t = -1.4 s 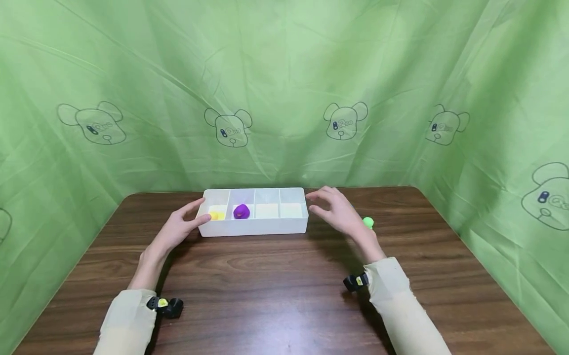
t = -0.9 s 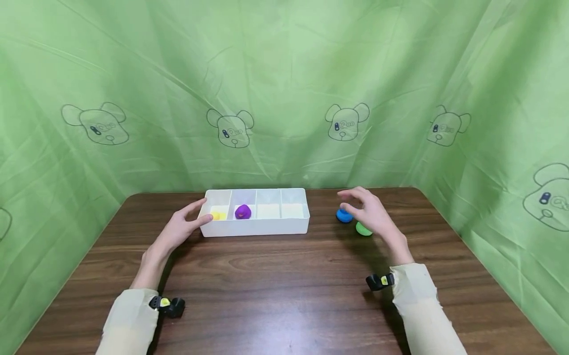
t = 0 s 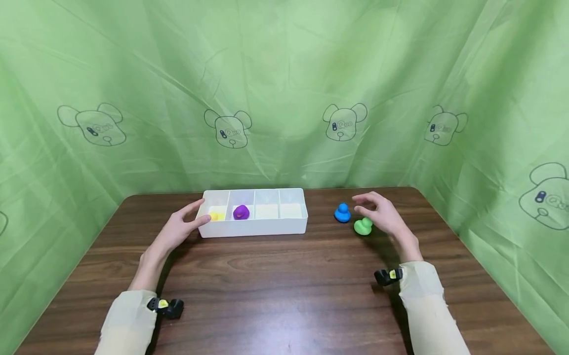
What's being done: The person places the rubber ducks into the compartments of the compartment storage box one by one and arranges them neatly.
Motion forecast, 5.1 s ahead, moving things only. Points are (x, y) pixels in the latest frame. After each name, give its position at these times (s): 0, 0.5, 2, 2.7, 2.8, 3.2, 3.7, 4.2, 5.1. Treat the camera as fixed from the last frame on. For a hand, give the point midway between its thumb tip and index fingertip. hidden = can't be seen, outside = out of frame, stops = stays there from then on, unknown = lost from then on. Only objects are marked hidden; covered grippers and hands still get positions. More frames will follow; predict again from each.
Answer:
green rubber duck: (363, 227) (363, 227) (363, 227) (363, 226) (363, 227) (362, 225) (361, 224) (359, 223) (352, 221)
right hand: (354, 204) (359, 208) (364, 222) (363, 222) (363, 222) (363, 222) (362, 221) (359, 220) (351, 220)

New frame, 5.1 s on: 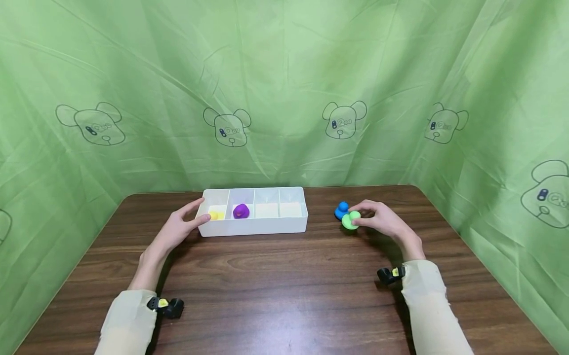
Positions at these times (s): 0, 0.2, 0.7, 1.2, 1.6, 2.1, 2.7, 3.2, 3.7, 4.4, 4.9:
green rubber duck: (351, 220) (349, 220) (342, 219) (340, 219) (340, 219) (340, 218) (338, 217) (336, 215) (329, 215) (319, 219) (309, 218)
right hand: (351, 218) (349, 218) (342, 217) (340, 217) (340, 217) (340, 216) (338, 213) (336, 212) (328, 213) (319, 217) (309, 217)

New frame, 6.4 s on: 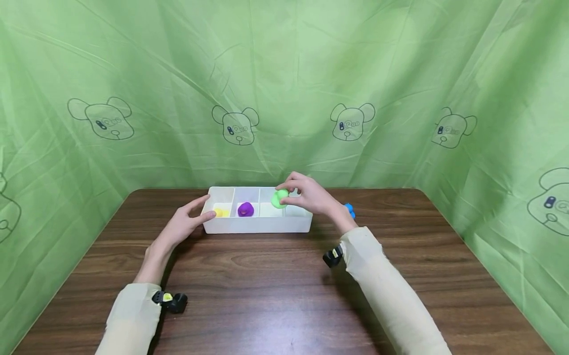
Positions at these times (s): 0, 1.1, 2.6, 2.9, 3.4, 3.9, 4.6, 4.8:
green rubber duck: (280, 199) (267, 198) (271, 209) stops
right hand: (276, 197) (262, 197) (268, 205) (270, 200) (280, 196) (299, 197) (332, 195) (337, 196)

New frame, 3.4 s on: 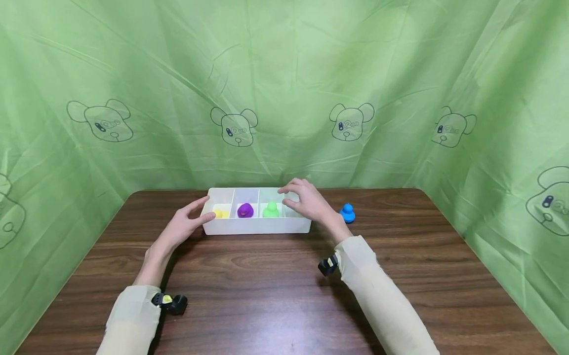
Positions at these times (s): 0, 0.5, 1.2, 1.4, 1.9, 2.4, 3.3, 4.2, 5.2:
right hand: (279, 197) (298, 198) (331, 196) (336, 197) (344, 200) (348, 202) (345, 206) (344, 206) (340, 200)

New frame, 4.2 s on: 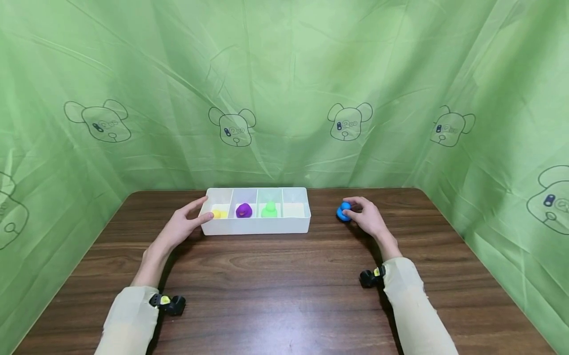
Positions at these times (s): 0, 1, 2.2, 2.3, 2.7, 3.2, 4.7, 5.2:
blue rubber duck: (343, 211) (340, 206) (327, 205) (326, 206) (322, 206) (316, 206) (291, 207) (290, 209)
right hand: (343, 206) (339, 200) (325, 201) (324, 201) (321, 201) (315, 200) (287, 204) (286, 209)

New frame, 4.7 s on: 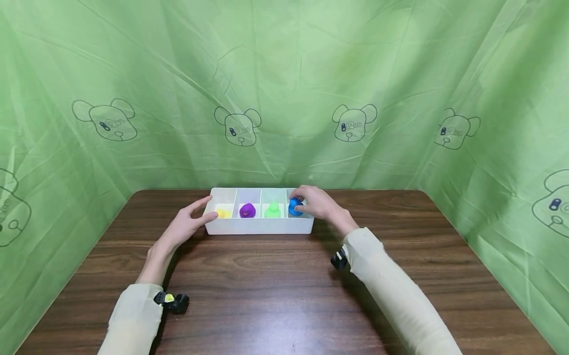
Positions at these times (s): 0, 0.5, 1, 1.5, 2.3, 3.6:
right hand: (290, 204) (289, 209) (292, 202) (303, 198) (321, 204) (338, 207)

